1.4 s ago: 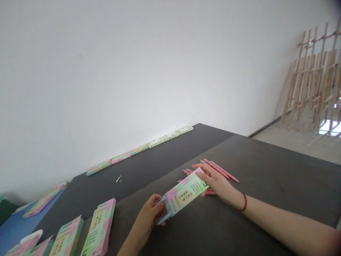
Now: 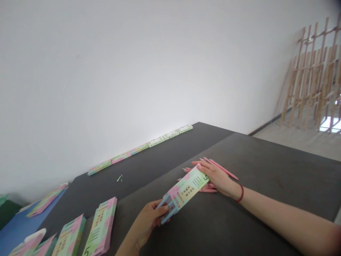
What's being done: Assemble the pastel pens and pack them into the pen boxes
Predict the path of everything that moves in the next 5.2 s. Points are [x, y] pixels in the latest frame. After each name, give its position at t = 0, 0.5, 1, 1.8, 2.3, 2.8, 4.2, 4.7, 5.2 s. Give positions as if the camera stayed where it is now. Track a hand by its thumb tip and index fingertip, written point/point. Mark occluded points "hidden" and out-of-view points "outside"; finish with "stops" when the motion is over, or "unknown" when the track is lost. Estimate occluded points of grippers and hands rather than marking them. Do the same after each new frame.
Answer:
pastel green and pink pen box: [188, 188] [189, 183] [189, 191] [164, 184] [186, 155] [203, 163] [182, 226] [169, 254] outside
bunch of blue pens: [167, 209] [163, 201] [174, 218] [173, 212] [171, 193] [170, 198] [174, 194] [174, 194] [165, 209]
left hand: [172, 208]/[174, 205] [159, 197]/[157, 196] [173, 210]/[173, 205] [175, 211]/[172, 191] [173, 207]/[172, 195] [167, 207]/[167, 197] [198, 234]/[195, 215] outside/[184, 244] outside
right hand: [196, 167]/[190, 165] [198, 166]/[193, 165] [196, 177]/[190, 165] [155, 170]/[153, 159] [188, 139]/[187, 135] [211, 146]/[208, 145] [185, 255]/[164, 223] [187, 197]/[183, 192] [177, 196]/[177, 195]

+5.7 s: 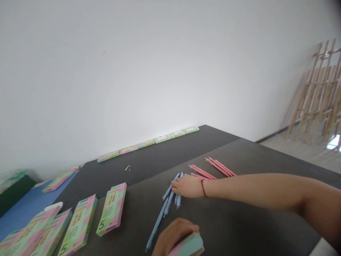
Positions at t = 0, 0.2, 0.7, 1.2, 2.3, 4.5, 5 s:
pastel green and pink pen box: [189, 247] [189, 248] [187, 246] [170, 225] [170, 227] hidden [160, 233]
bunch of blue pens: [174, 197] [171, 201] [171, 204] [184, 162] [160, 226] hidden hidden
blue pen: [170, 188] [170, 188] [170, 188] [170, 188] hidden [166, 203] [163, 221]
left hand: [198, 253]/[201, 236] [199, 254]/[201, 237] [196, 251]/[199, 234] [178, 225]/[178, 208] [180, 226]/[180, 210] unknown
right hand: [177, 192]/[176, 191] [175, 194]/[175, 194] [171, 196]/[172, 197] [176, 161]/[175, 164] [160, 207]/[160, 205] [171, 209]/[164, 206] [166, 219]/[162, 220]

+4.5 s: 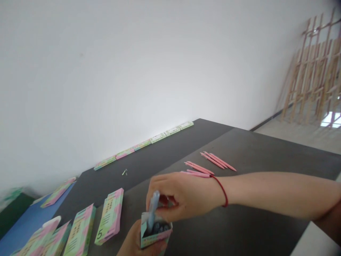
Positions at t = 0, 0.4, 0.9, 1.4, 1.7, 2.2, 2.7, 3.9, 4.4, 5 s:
pastel green and pink pen box: hidden [156, 236] [154, 236] [153, 230] [155, 233] [155, 238] [155, 236] [140, 224] [148, 225] [150, 231]
bunch of blue pens: hidden hidden hidden hidden hidden hidden hidden [141, 218] [149, 220] hidden
blue pen: hidden hidden hidden hidden hidden hidden hidden hidden [168, 160] [144, 204]
blue pen: [153, 210] [152, 226] hidden hidden hidden hidden hidden hidden hidden hidden
right hand: [158, 215]/[151, 213] [155, 226]/[152, 226] [158, 227]/[155, 226] [168, 236]/[161, 232] [166, 240]/[165, 235] [163, 237]/[164, 232] [163, 239]/[160, 230] [156, 217]/[159, 218] [169, 168]/[170, 168] [147, 219]/[146, 215]

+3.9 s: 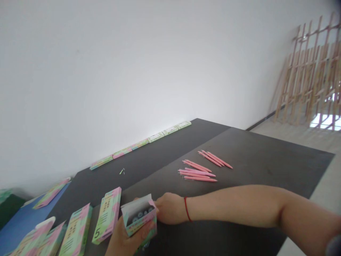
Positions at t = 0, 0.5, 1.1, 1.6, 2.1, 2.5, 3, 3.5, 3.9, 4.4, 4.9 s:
pastel green and pink pen box: [140, 220] [148, 221] [150, 227] [154, 224] [153, 223] [150, 225] [152, 218] [174, 193] [177, 188] stops
bunch of blue pens: [141, 215] [149, 216] hidden hidden hidden hidden hidden hidden hidden hidden hidden
blue pen: hidden [167, 157] [144, 201] [147, 213] hidden hidden hidden hidden hidden hidden hidden
left hand: [152, 218]/[151, 209] [160, 222]/[160, 213] [164, 223]/[158, 214] [167, 224]/[163, 216] [164, 222]/[160, 218] [166, 222]/[162, 217] [156, 211]/[156, 206] [172, 187]/[161, 177] [163, 193]/[163, 185] [166, 189]/[168, 186] [167, 186]/[169, 185]
right hand: [155, 215]/[158, 216] [169, 165]/[170, 165] [149, 213]/[147, 210] [148, 205]/[146, 203] [148, 210]/[152, 211] [148, 226]/[153, 225] [154, 199]/[146, 186] [175, 177]/[175, 168] [179, 175]/[176, 173] [180, 176]/[177, 171] [177, 172]/[169, 173]

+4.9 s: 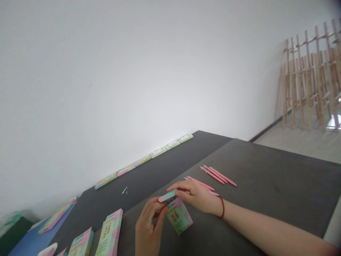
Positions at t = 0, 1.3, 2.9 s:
pastel green and pink pen box: [177, 213] [178, 217] [119, 225]
left hand: [166, 209]/[168, 207] [166, 213]/[171, 209] [116, 218]/[117, 208]
right hand: [176, 193]/[168, 194] [181, 200]/[168, 198] [181, 218]/[168, 200]

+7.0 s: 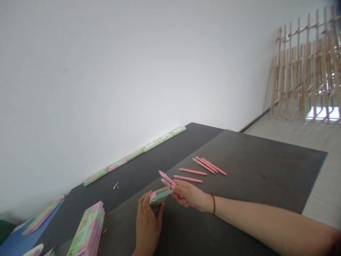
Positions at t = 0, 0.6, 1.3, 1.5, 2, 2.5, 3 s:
pastel green and pink pen box: [160, 197] [170, 205] [153, 197] [154, 198] [157, 195] [160, 204] [161, 208]
pink pen: [169, 180] [181, 169] [179, 198] [179, 196] [177, 182] [166, 170] [151, 176]
pink pen: [168, 185] [181, 183] [183, 210] [182, 210] [179, 220] stops
left hand: [158, 204]/[153, 193] [166, 214]/[163, 201] [157, 203]/[146, 195] [158, 203]/[146, 193] [159, 203]/[151, 200] [165, 208]/[160, 199] [158, 209]/[159, 205]
right hand: [170, 184]/[171, 191] [177, 172]/[176, 181] [174, 203]/[180, 202] [174, 198]/[179, 197] [172, 179]/[173, 186] [158, 179]/[157, 178] [144, 183]/[149, 189]

